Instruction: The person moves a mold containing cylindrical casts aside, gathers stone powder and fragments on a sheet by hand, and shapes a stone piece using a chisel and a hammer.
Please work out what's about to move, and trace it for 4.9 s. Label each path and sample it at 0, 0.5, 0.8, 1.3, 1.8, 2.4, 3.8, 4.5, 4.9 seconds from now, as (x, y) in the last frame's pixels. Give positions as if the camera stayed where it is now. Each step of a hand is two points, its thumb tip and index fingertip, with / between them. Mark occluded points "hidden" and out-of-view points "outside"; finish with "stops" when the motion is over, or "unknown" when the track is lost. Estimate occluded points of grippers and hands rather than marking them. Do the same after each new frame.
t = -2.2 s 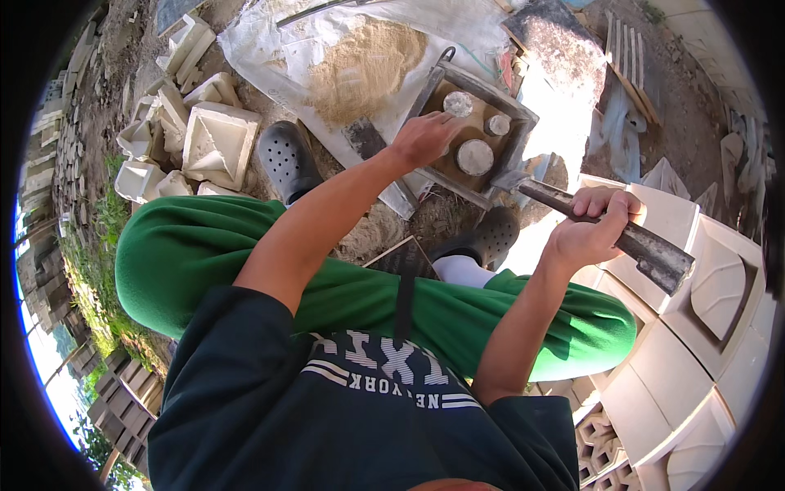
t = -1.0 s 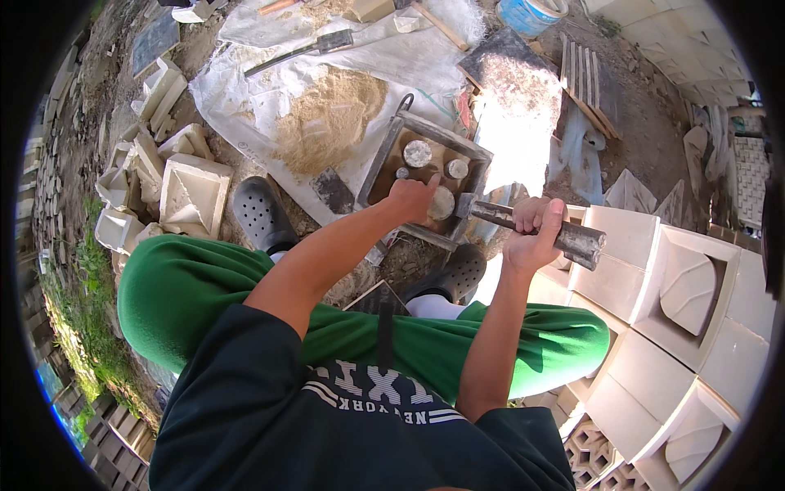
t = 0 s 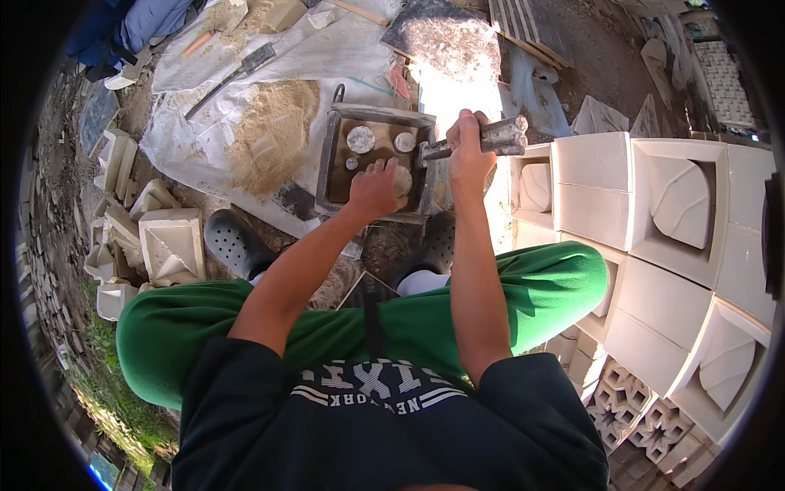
long flat-bladed metal chisel: (473, 140) (464, 136) (475, 155) (476, 178) (461, 189) (468, 209) (483, 200) (570, 193) (601, 196)
left hand: (403, 200)/(393, 160) (402, 202)/(392, 160) (381, 184)/(365, 147) (340, 174)/(317, 161) (338, 174)/(319, 162) (331, 173)/(322, 163) (127, 153)/(124, 144) (329, 154)/(336, 161) (328, 155)/(342, 166)
right hand: (465, 111)/(464, 135) (450, 106)/(453, 131) (469, 120)/(472, 147) (477, 145)/(481, 172) (455, 159)/(460, 185) (482, 177)/(479, 200) (523, 151)/(507, 176) (673, 148)/(662, 193) (680, 169)/(664, 204)

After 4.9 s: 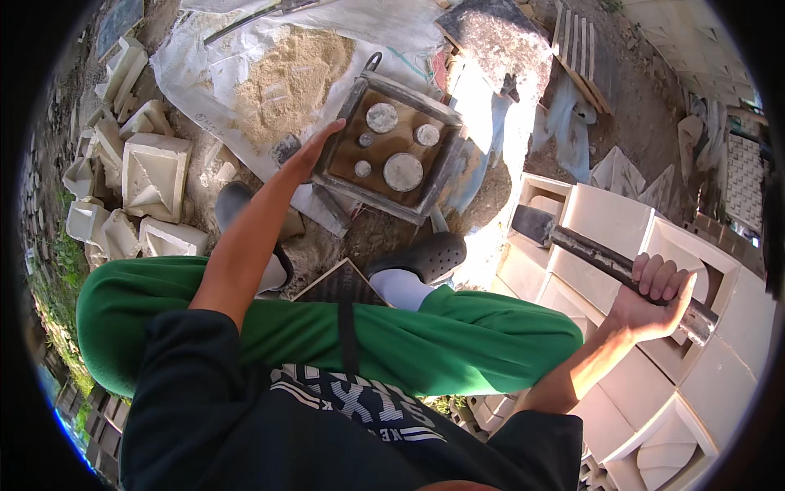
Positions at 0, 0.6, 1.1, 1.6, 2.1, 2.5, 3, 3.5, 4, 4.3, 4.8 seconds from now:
square metal mold with cylindrical cores: (390, 147) (402, 142) (446, 131) (444, 134) (432, 133) stops
long flat-bladed metal chisel: (613, 268) (604, 262) (602, 263) (604, 237) (533, 174) (360, 216) (379, 218) (398, 220) (415, 210) (411, 209) (408, 201)
small dark trowel: (314, 187) (314, 187) (314, 187) (314, 187) (314, 187) (314, 187) (314, 187) (314, 187) (314, 187) (323, 178) (317, 225)
left hand: (343, 121)/(354, 136) (342, 126)/(354, 140) (392, 115)/(398, 130) (405, 116)/(380, 132) (123, 149)/(116, 138) (107, 267)/(93, 255) (163, 196)/(154, 173) (229, 177)/(220, 157) (308, 184)/(320, 164) (338, 192)/(339, 189) (337, 235)/(348, 225)
right hand: (696, 275)/(668, 299) (704, 295)/(671, 312) (701, 292)/(667, 310) (720, 256)/(683, 283) (657, 160)/(632, 186) (512, 194)/(499, 213) (485, 215)/(475, 229) (457, 233)/(449, 244) (428, 207)/(425, 212) (410, 203)/(407, 210) (412, 187)/(408, 199)

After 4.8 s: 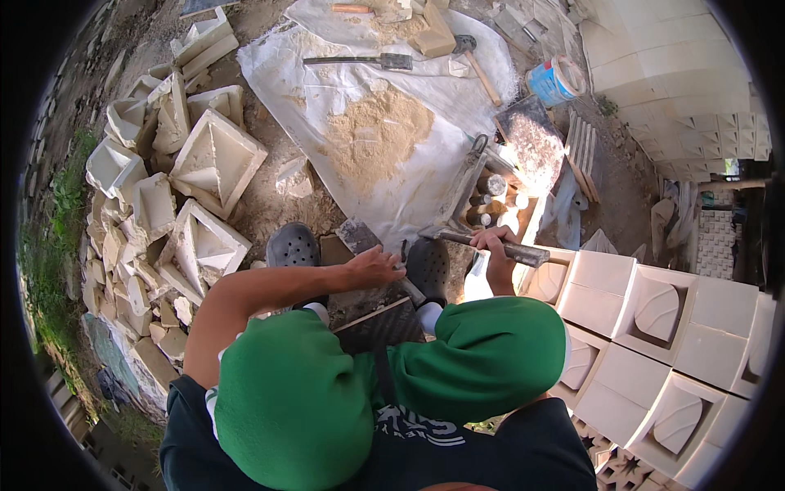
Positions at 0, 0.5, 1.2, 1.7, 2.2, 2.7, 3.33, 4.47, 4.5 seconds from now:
long flat-bladed metal chisel: (485, 245) (488, 248) (479, 246) (475, 235) (485, 222) (507, 197) (482, 190) stops
broken cream stone piece: (294, 178) (294, 178) (294, 178) (332, 197) (377, 196) (379, 192) stops
left hand: (389, 276)/(400, 270) (375, 248)/(380, 234) (300, 198)/(289, 179) (321, 198)/(317, 190) (370, 210)/(364, 204) (385, 206)/(369, 204) stops
right hand: (490, 236)/(486, 244) (495, 240)/(491, 247) (459, 241)/(467, 245) (454, 220)/(465, 221) (482, 206)/(482, 214) (531, 180)/(516, 198) (489, 173)/(488, 188) (476, 167)/(481, 181) (478, 166)/(483, 179)

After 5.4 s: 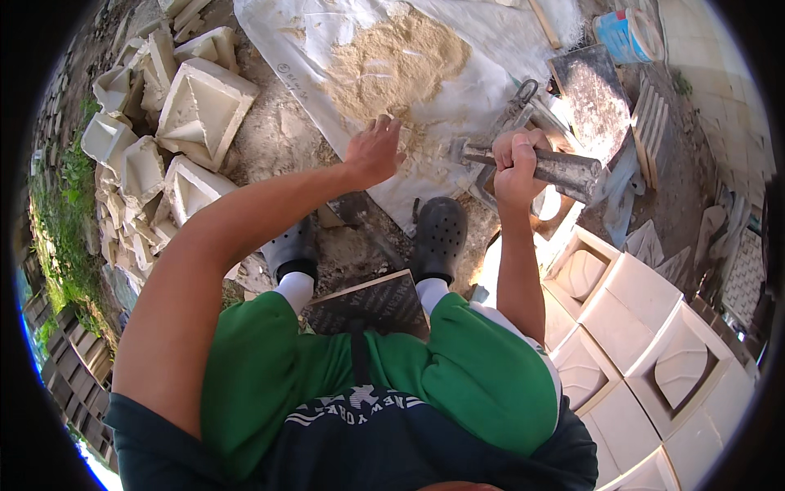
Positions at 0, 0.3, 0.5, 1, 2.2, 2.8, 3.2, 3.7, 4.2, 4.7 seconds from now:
long flat-bladed metal chisel: (525, 163) (518, 166) (535, 176) (536, 178) (529, 165) (538, 174) (508, 180) (501, 188) (477, 181) (475, 209)
left hand: (404, 154)/(393, 127) (385, 150)/(408, 132) (370, 161)/(393, 136) (381, 199)/(399, 183) (418, 182)/(425, 178) (252, 186)/(263, 173) (262, 205)/(256, 183) (264, 219)/(257, 198) (267, 241)/(266, 215) (372, 45)/(363, 29)
right hand: (516, 137)/(519, 156) (525, 145)/(524, 160) (543, 157)/(540, 171) (529, 155)/(525, 166) (530, 142)/(527, 158) (536, 141)/(535, 171) (507, 156)/(510, 180) (499, 170)/(505, 194) (466, 160)/(470, 177) (465, 196)/(465, 210)

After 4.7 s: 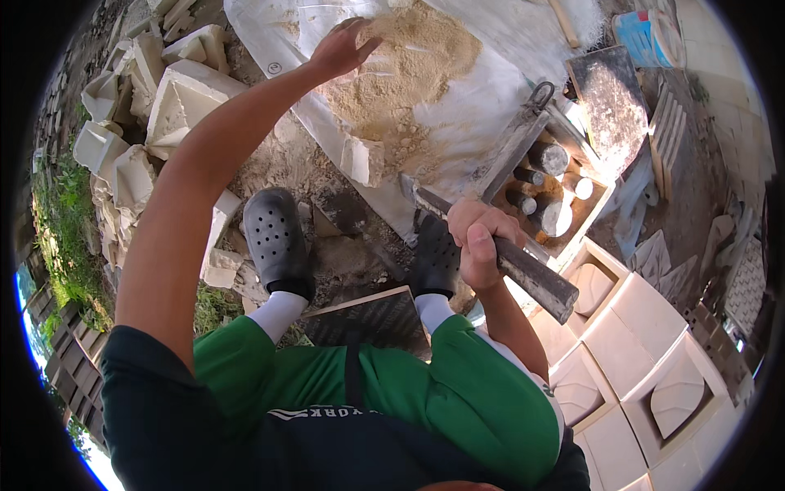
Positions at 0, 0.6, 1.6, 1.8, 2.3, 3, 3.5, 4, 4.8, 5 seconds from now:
long flat-bladed metal chisel: (486, 242) (497, 240) (505, 223) (505, 218) (512, 224) (518, 224) (510, 222) (513, 223) stops
left hand: (379, 38)/(370, 21) (418, 40)/(421, 31) (495, 78)/(502, 58) (469, 41)/(470, 31) (423, 57)/(427, 44) (414, 85)/(420, 74) (448, 97)/(456, 75) (387, 53)/(386, 37) (417, 76)/(418, 61) (403, 68)/(412, 48)
right hand: (475, 228)/(475, 241) (485, 229)/(481, 244) (501, 216)/(496, 233) (507, 209)/(503, 227) (513, 209)/(505, 226) (527, 209)/(519, 228) (518, 209)/(512, 227) (514, 206)/(507, 222) (505, 205)/(499, 219) (505, 206)/(499, 220)

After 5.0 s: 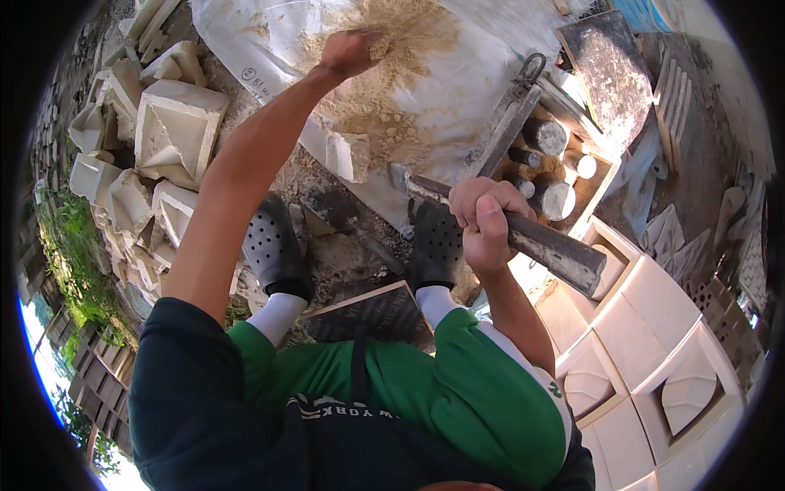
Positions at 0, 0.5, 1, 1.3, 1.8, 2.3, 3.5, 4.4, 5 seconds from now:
long flat-bladed metal chisel: (497, 223) (501, 223) (503, 222) (501, 221) (501, 218) (502, 217) (503, 203) (525, 194) (529, 190)
small sandy stone lump: (379, 47) (360, 31) (354, 50) (358, 42) (347, 44) hidden hidden hidden hidden
left hand: (378, 54)/(385, 33) (373, 38)/(354, 37) (363, 28)/(366, 40) (366, 59)/(359, 47) (353, 51)/(354, 36) (376, 95)/(380, 90) (388, 119)/(392, 114) (378, 120)/(382, 115) (384, 123)/(392, 108)
right hand: (485, 200)/(482, 215) (481, 198)/(479, 213) (489, 196)/(486, 214) (482, 194)/(483, 214) (487, 192)/(486, 213) (494, 190)/(489, 212) (504, 182)/(499, 199) (541, 156)/(535, 193) (538, 155)/(532, 187)

